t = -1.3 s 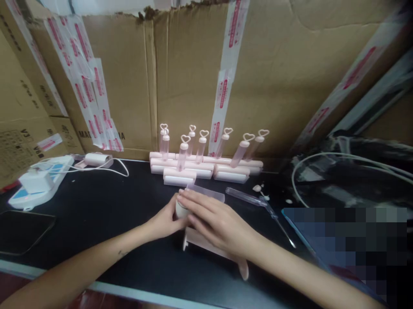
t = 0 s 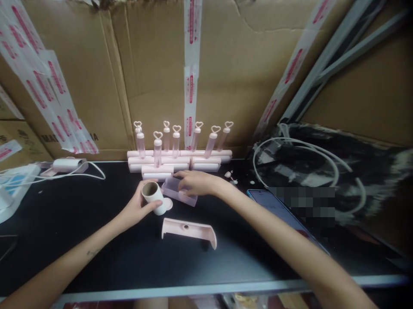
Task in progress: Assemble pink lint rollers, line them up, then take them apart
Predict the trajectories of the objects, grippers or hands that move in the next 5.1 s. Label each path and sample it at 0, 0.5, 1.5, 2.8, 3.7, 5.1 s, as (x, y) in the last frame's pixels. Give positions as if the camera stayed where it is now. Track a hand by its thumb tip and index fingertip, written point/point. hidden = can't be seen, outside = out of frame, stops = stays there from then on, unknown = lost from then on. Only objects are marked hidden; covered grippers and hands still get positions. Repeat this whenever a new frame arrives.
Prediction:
white lint roll: (153, 197) (146, 190) (154, 200) (153, 199) (154, 201) hidden
pink roller frame: (189, 231) (189, 231) (189, 231) (189, 231) (189, 231) (189, 206)
translucent purple roller cover: (180, 191) (169, 191) stops
round pink end cap: (167, 203) (164, 205) (187, 187) (179, 189) (153, 187) hidden
left hand: (160, 200)/(156, 182) (147, 183)/(141, 171) (160, 211)/(160, 193) (160, 205)/(157, 185) (161, 203)/(160, 185) unknown
right hand: (187, 192)/(182, 192) (174, 211)/(173, 213) (189, 178)/(174, 185) (177, 183)/(168, 187) (146, 177)/(140, 179) (184, 211)/(186, 206)

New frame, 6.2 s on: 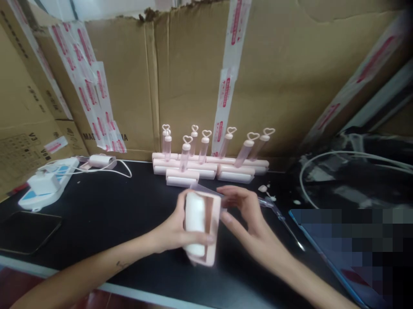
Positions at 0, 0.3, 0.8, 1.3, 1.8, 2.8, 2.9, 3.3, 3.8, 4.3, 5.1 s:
white lint roll: (196, 223) (195, 241) (183, 252) (184, 253) (190, 223) (222, 207) (228, 204) (228, 195) (211, 227) (211, 240) (212, 246)
pink roller frame: (213, 229) (205, 260) (193, 271) (194, 274) (211, 233) (232, 182) (238, 188) (237, 179) (215, 214) (213, 227) (211, 232)
translucent purple roller cover: (204, 189) (204, 189) (204, 189) (204, 189) (204, 189) (207, 194) (207, 199) (210, 217) (214, 238) (212, 244) (212, 249)
translucent pink handle tube: (265, 203) (265, 203) (265, 203) (265, 203) (265, 203) (265, 203) (265, 203) (265, 203) (265, 203) (249, 206) (228, 210)
left hand: (214, 238)/(198, 194) (200, 277)/(206, 221) (190, 290)/(194, 240) (191, 286)/(198, 238) (195, 256)/(200, 224) (231, 215)/(213, 181) (220, 208)/(212, 182) (197, 228)/(190, 197) (198, 247)/(196, 208) (195, 247)/(196, 203) (199, 248)/(206, 219)
right hand: (220, 214)/(218, 197) (219, 234)/(219, 228) (213, 255)/(206, 255) (209, 247)/(206, 255) (235, 268)/(201, 199) (234, 202)/(217, 188) (239, 192)/(223, 183) (237, 195)/(230, 180) (221, 224)/(209, 209) (234, 210)/(223, 193) (224, 204)/(227, 202)

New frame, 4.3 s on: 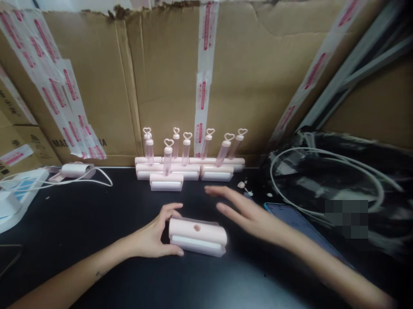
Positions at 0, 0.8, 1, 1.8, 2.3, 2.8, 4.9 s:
pink roller frame: (197, 231) (198, 236) (199, 236) (186, 237) (189, 236) (192, 234) hidden
translucent pink handle tube: (226, 199) (210, 214) (209, 217) (205, 224) (202, 211) (198, 222) hidden
left hand: (181, 254)/(181, 207) (185, 256)/(191, 223) (185, 256)/(193, 224) (185, 256)/(191, 230) (185, 252)/(192, 228) (182, 250)/(189, 225) unknown
right hand: (217, 211)/(206, 194) (205, 209)/(208, 206) (201, 212)/(206, 208) (191, 232)/(198, 227) (178, 211)/(198, 225) (204, 204)/(189, 198) (196, 202)/(204, 203)

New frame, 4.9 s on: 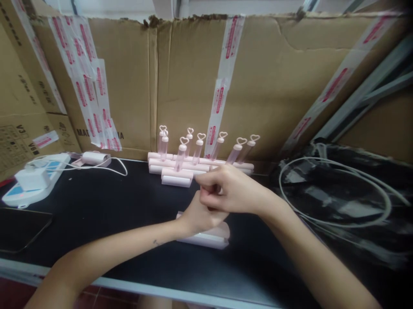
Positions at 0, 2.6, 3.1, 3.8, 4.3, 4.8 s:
pink roller frame with heart handle: (178, 170) (178, 170) (178, 170) (178, 170) (200, 208) (235, 190)
white lint roll: (177, 180) (177, 180) (177, 180) (179, 181) (193, 221) (220, 202)
translucent purple roller cover: (176, 184) (176, 184) (176, 184) (179, 184) (194, 226) (193, 215)
right hand: (210, 193)/(218, 193) (261, 150)/(261, 146) unknown

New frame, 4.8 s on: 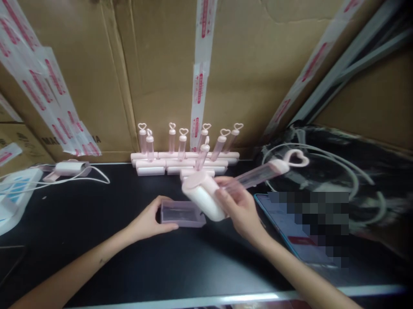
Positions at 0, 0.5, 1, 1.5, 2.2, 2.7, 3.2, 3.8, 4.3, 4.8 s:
pink roller frame with heart handle: (219, 189) (209, 206) (174, 243) (180, 271) (171, 271) (171, 261) (170, 260) (167, 249) (160, 242) (169, 224)
white lint roll: (206, 202) (195, 220) (161, 235) (167, 262) (166, 261) (167, 258) (168, 257) (167, 244) (164, 238) (152, 209)
translucent purple roller cover: (183, 215) (157, 185) (151, 185) stops
clear-handled screwdriver: (248, 200) (248, 200) (248, 200) (248, 200) (244, 205) (216, 234) (212, 247) (213, 240) (193, 237) (190, 221)
left hand: (172, 224)/(169, 201) (164, 208)/(151, 175) (176, 228)/(175, 213) (185, 270)/(188, 254) (187, 255)/(185, 244) (185, 245)/(184, 237) (183, 247)/(185, 236) (179, 234)/(178, 223) (178, 223)/(174, 216) (161, 200)/(154, 194)
right hand: (215, 189)/(209, 184) (204, 201)/(194, 197) (200, 204)/(192, 196) (191, 248)/(186, 233) (229, 195)/(244, 199) (221, 237)/(213, 234) (208, 252)/(199, 246) (221, 250)/(203, 248) (184, 236)/(178, 242) (186, 217)/(181, 223)

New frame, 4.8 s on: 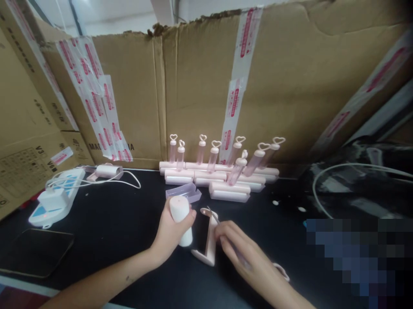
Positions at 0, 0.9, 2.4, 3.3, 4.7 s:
white lint roll: (181, 221) (193, 230) (178, 185) (168, 171) (181, 197)
clear-handled screwdriver: (231, 241) (227, 226) (195, 178) (225, 169) (257, 198)
round pink end cap: (179, 203) hidden hidden (190, 196) hidden
left hand: (197, 213)/(187, 205) (202, 243)/(196, 224) (184, 194)/(181, 180) (162, 158)/(168, 158) (188, 204)/(186, 187)
right hand: (225, 236)/(219, 242) (214, 239)/(216, 231) (187, 187)/(191, 177) (206, 161)/(202, 169) (239, 204)/(243, 201)

